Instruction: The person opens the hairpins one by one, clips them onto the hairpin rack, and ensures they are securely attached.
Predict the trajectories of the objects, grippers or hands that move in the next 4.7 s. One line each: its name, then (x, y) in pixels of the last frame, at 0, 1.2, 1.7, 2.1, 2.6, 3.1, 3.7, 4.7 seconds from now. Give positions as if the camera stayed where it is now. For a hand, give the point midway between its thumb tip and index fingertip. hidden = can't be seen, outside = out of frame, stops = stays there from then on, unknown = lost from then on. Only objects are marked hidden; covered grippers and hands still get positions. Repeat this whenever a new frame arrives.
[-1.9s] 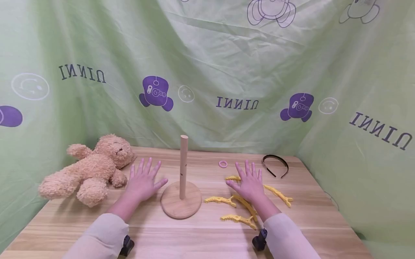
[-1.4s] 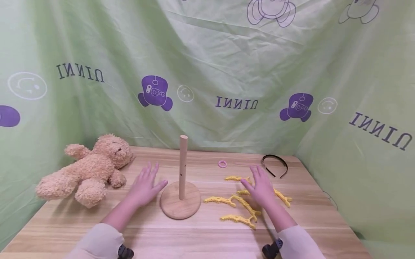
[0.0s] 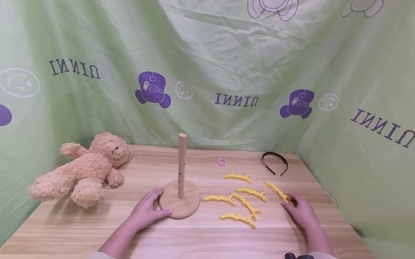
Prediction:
yellow hair clip: (277, 191) (201, 178) (184, 181) (183, 182) stops
right hand: (287, 199) (210, 180) (194, 184) (192, 186) (194, 186) (201, 183) (240, 184) (263, 198)

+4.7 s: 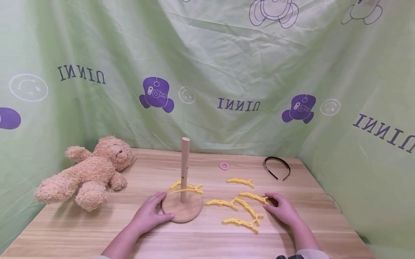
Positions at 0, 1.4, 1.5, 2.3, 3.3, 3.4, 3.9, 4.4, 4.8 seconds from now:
yellow hair clip: (254, 196) (213, 176) (205, 177) (186, 181) (185, 184) stops
right hand: (265, 201) (224, 182) (217, 182) (198, 185) (201, 184) (203, 184) (225, 189) (247, 201) (256, 215)

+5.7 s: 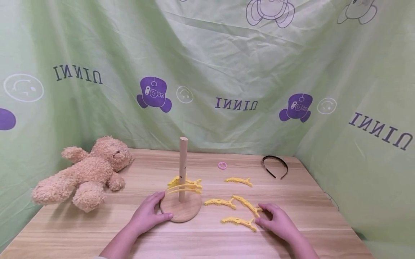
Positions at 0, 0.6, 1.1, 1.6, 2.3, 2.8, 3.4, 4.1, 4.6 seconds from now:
yellow hair clip: (247, 204) (247, 200) (233, 185) (208, 175) (185, 176) stops
right hand: (257, 214) (259, 208) (246, 190) (223, 179) (198, 178) (198, 181) (211, 184) (239, 200) (247, 218)

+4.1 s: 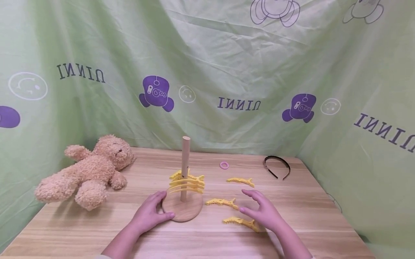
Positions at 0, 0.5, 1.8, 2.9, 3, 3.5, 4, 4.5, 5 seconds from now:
yellow hair clip: (241, 221) (241, 221) (235, 202) (200, 170) (193, 170) (187, 171) stops
right hand: (241, 201) (249, 219) (249, 208) (212, 174) (208, 173) (201, 174) (199, 175) (202, 175) (219, 184)

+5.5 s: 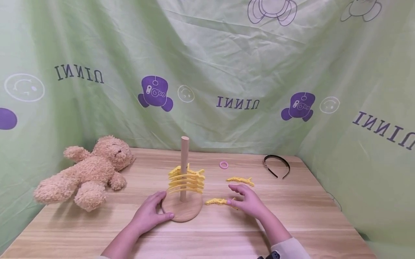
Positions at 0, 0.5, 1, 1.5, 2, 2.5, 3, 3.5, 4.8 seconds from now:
yellow hair clip: (217, 201) (217, 201) (221, 202) (225, 196) (230, 175) (214, 164) (190, 165) (185, 167) (186, 169)
right hand: (228, 195) (231, 202) (232, 204) (236, 200) (242, 181) (228, 169) (206, 169) (200, 171) (222, 171)

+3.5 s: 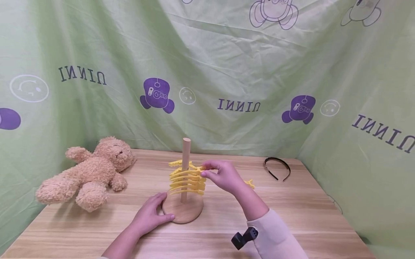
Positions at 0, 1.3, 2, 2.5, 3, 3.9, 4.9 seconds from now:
yellow hair clip: (250, 183) (250, 183) (250, 183) (242, 181) (242, 183) (233, 165) (199, 163)
right hand: (201, 172) (223, 173) (248, 181) (251, 184) (250, 185) (243, 169) (211, 165)

